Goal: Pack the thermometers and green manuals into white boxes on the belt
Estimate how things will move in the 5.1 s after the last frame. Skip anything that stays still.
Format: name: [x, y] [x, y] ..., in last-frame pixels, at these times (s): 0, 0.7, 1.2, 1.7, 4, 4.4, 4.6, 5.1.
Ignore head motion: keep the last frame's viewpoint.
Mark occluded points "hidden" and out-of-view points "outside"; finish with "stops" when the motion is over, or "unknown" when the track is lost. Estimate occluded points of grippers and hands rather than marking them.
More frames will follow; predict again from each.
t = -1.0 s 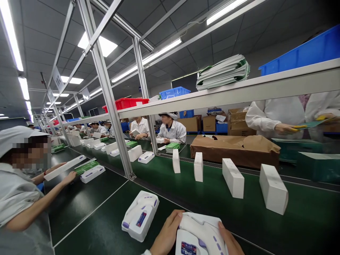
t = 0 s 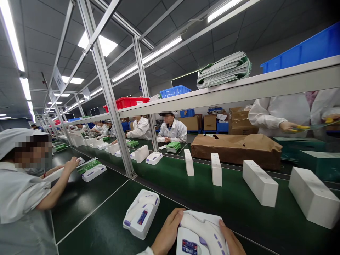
white tray with thermometer and batteries: [202, 237] [201, 238] [201, 238] [201, 237] hidden [206, 217] [201, 236] [202, 239]
white tray with thermometer and batteries: [154, 158] [154, 158] [154, 158] [154, 158] hidden [204, 169] [172, 175] [142, 206]

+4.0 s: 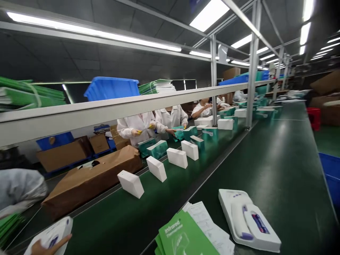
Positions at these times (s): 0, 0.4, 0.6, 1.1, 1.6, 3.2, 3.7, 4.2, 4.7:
white tray with thermometer and batteries: hidden [53, 252] outside hidden hidden hidden hidden hidden hidden

